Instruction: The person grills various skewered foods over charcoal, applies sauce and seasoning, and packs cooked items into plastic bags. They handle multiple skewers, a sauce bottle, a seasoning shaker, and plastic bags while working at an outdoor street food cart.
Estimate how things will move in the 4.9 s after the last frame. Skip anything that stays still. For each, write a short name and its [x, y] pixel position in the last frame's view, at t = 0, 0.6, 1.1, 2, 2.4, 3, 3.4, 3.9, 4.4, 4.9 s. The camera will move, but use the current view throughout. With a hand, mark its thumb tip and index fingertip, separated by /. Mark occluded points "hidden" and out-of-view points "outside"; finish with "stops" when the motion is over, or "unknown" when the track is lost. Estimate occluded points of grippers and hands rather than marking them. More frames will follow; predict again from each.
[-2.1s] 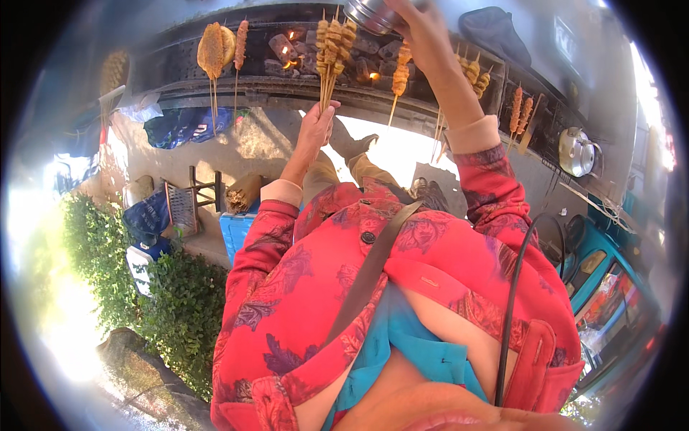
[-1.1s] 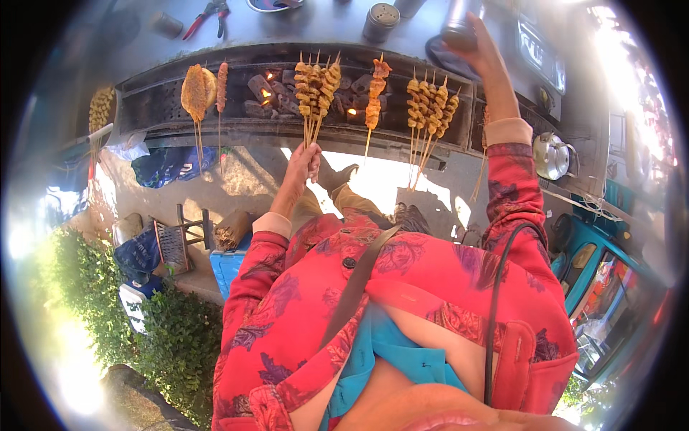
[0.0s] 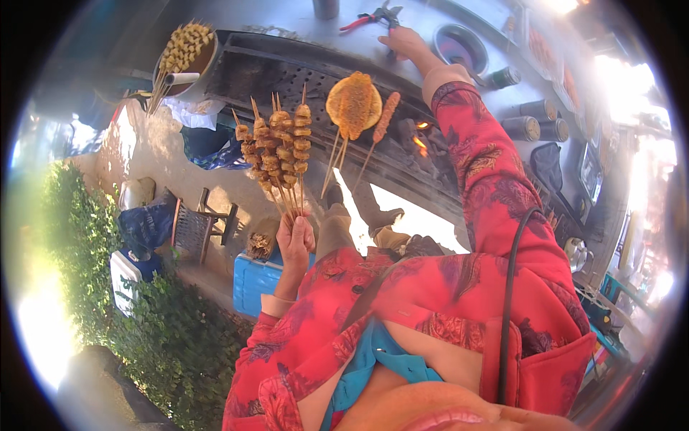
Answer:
bunch of grilled spiral gluten skewers: [277, 149] [263, 157] [388, 204] [304, 164] [314, 161] [363, 146] [288, 194] [243, 227] [211, 250] [212, 254]
red-handled shears: [377, 18] [401, 161] [428, 235] [351, 219] [361, 222] [399, 208] [392, 195] [293, 208] [228, 225] [214, 225]
single orange meat skewer: [502, 196] [502, 196] [502, 196] [491, 173] [495, 183] [496, 193] stops
left hand: [297, 217]/[304, 216] [299, 227]/[309, 225] [385, 270]/[382, 269] [318, 248]/[313, 246] [323, 249]/[320, 244] [365, 235]/[362, 233] [304, 264]/[306, 262] [261, 282]/[264, 282] [234, 296]/[237, 295] [234, 300]/[237, 299]
right hand: [382, 40]/[394, 45] [427, 181]/[427, 173] [421, 249]/[426, 241] [462, 203]/[463, 205] [470, 207]/[473, 206] [364, 232]/[364, 207] [382, 218]/[382, 201] [320, 217]/[312, 194] [258, 226]/[251, 202] [246, 221]/[240, 202]

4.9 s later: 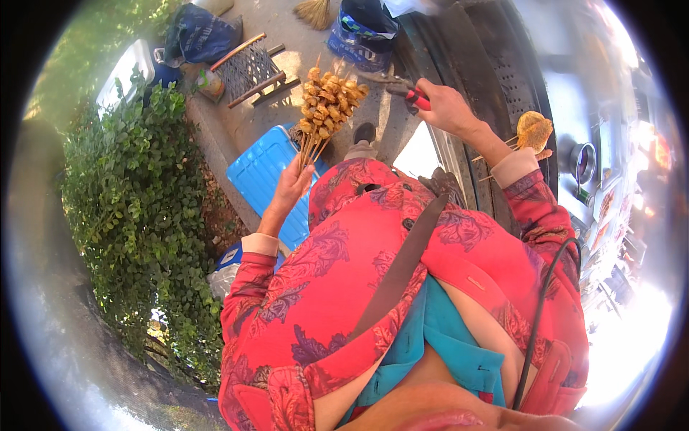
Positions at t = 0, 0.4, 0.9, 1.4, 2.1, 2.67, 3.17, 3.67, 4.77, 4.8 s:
bunch of grilled spiral gluten skewers: [328, 106] [335, 106] [341, 107] [349, 106] [351, 102] outside outside hidden outside outside
red-handled shears: [401, 89] [398, 92] [393, 88] [400, 88] [444, 59] [533, 28] [524, 16] stops
clear plastic bag: hidden hidden hidden hidden hidden hidden hidden hidden [327, 14] [339, 1]
left hand: [311, 166]/[312, 167] [316, 166]/[317, 164] [320, 165]/[322, 163] [326, 166]/[327, 164] [331, 161]/[336, 160] [328, 24]/[332, 31] outside unknown
right hand: [418, 112]/[419, 94] [414, 113]/[413, 93] [411, 109]/[412, 91] [414, 109]/[413, 92] [439, 86]/[449, 75] [524, 24]/[535, 36] unknown

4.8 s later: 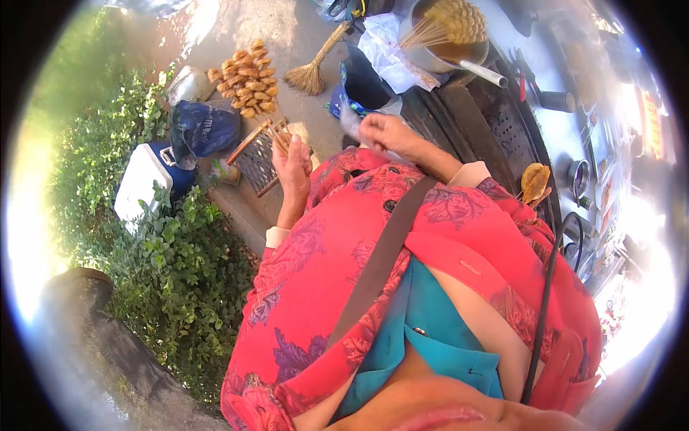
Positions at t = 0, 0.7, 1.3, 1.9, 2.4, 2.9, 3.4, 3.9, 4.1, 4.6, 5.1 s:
bunch of grilled spiral gluten skewers: [248, 82] [247, 42] [223, 64] [229, 45] [223, 49] [229, 48] [343, 100] [339, 66] [346, 66] [430, 124] [542, 60]
clear plastic bag: [353, 121] [333, 117] [325, 116] [359, 98] [336, 93] [340, 118] [369, 69] [337, 77] [345, 76] [436, 124] [539, 62]
left hand: [294, 135]/[293, 138] [299, 105]/[294, 100] [277, 125]/[272, 116] [281, 109]/[284, 111] [281, 102]/[278, 99] [260, 108]/[263, 109] [308, 157]/[309, 152] [316, 130]/[323, 128] [312, 135]/[319, 131] [335, 102]/[340, 93] [504, 72]/[504, 75]
right hand: [361, 130]/[362, 136] [352, 91]/[347, 74] [386, 45]/[348, 53] [368, 88]/[376, 91] [383, 89]/[391, 102] [350, 77]/[340, 79] [363, 30]/[352, 32] [349, 135]/[332, 125] [393, 84]/[397, 44] [388, 82]/[391, 74] [510, 132]/[510, 120]

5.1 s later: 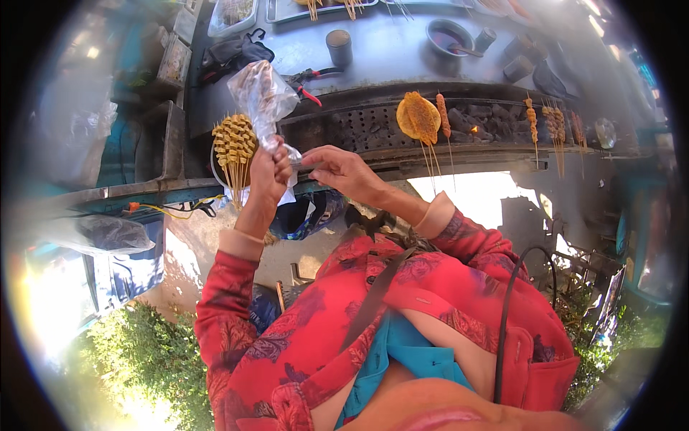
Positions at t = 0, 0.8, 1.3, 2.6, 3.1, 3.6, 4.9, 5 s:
bunch of grilled spiral gluten skewers: [262, 95] [285, 54] stops
red-handled shears: [303, 83] [303, 83] [303, 83] [303, 83] [303, 83] [303, 83] [318, 260] [290, 239]
pair of sausage skewers: [578, 129] [578, 129] [577, 100] [358, 168] [355, 172] [319, 204] [255, 276] [253, 286]
clear plastic bag: [264, 99] [285, 54] stops
left hand: [274, 138]/[278, 139] [244, 83]/[243, 89] [472, 150]/[471, 139] [386, 208]/[393, 205] [384, 213]/[393, 209] [381, 243]/[387, 234] [297, 310]/[304, 305] [296, 318]/[303, 313]
right hand: [315, 174]/[306, 167] [576, 157]/[578, 158] [568, 149]/[563, 148] [518, 151]/[516, 152] [520, 149]/[518, 152] [476, 109]/[474, 106] [345, 273]/[343, 269] [310, 255]/[308, 237]

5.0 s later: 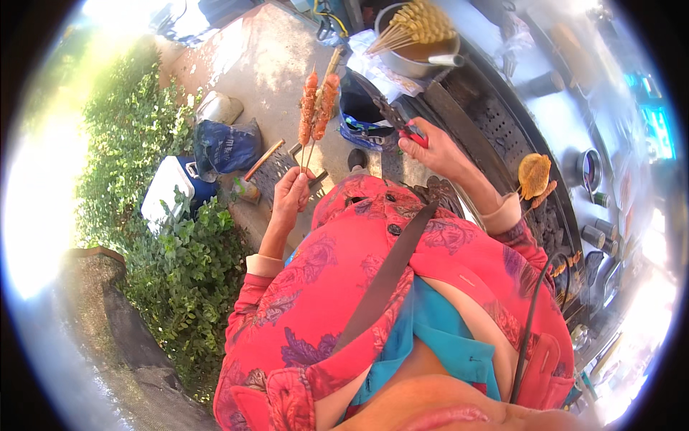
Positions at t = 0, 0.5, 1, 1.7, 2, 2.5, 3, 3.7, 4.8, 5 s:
red-handled shears: [394, 116] [325, 91] [310, 82] [338, 80] outside [472, 18] stops
pair of sausage skewers: [318, 107] [275, 118] [277, 119] [301, 112] [254, 110] [252, 106] [213, 51] outside outside outside
clear plastic bag: hidden hidden hidden hidden hidden hidden hidden hidden outside [306, 30]
left hand: [303, 173]/[311, 177] [269, 176]/[278, 180] [260, 173]/[267, 176] [275, 164]/[284, 168] [267, 167]/[275, 164] [277, 157]/[287, 152] [253, 97]/[265, 94] outside outside [260, 26]/[265, 16]
right hand: [399, 145]/[401, 133] [339, 109]/[344, 93] [331, 100]/[334, 84] [359, 100]/[366, 86] [433, 5]/[448, 4] outside unknown

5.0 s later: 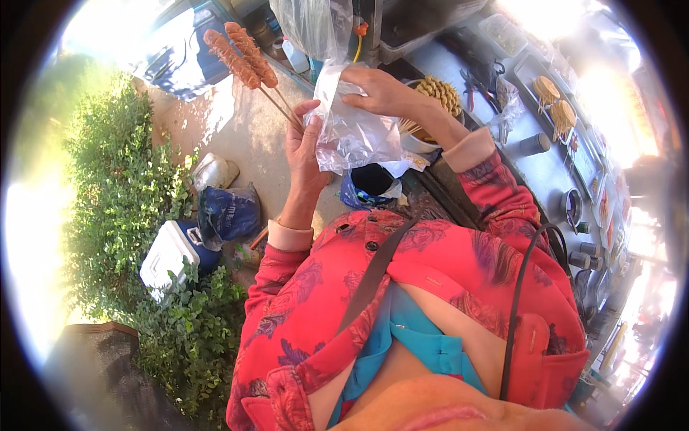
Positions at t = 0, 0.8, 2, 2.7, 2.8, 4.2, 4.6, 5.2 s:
bunch of grilled spiral gluten skewers: [508, 100] [508, 100] hidden hidden hidden [512, 103] [512, 104] [533, 82]
pair of sausage skewers: [241, 57] [253, 121] [235, 130] [322, 148] [313, 146] [497, 73] [492, 89] [516, 75]
clear plastic bag: [508, 102] [508, 102] hidden hidden hidden [510, 105] [512, 106] [534, 86]
clear plastic bag: [355, 127] [339, 181] [327, 184] [326, 158] [316, 159] [492, 76] [492, 92] [516, 81]
left hand: [316, 120]/[316, 107] [277, 174]/[284, 172] [259, 187]/[263, 181] [303, 203]/[315, 200] [302, 205]/[312, 201] [477, 92]/[480, 93] [487, 106]/[484, 106] [507, 103]/[509, 103]
right hand: [344, 101]/[335, 84] [365, 147]/[364, 152] [335, 156]/[325, 152] [314, 229]/[311, 223] [325, 217]/[317, 210] [492, 128]/[500, 125] [492, 123]/[489, 125] [537, 128]/[530, 127]

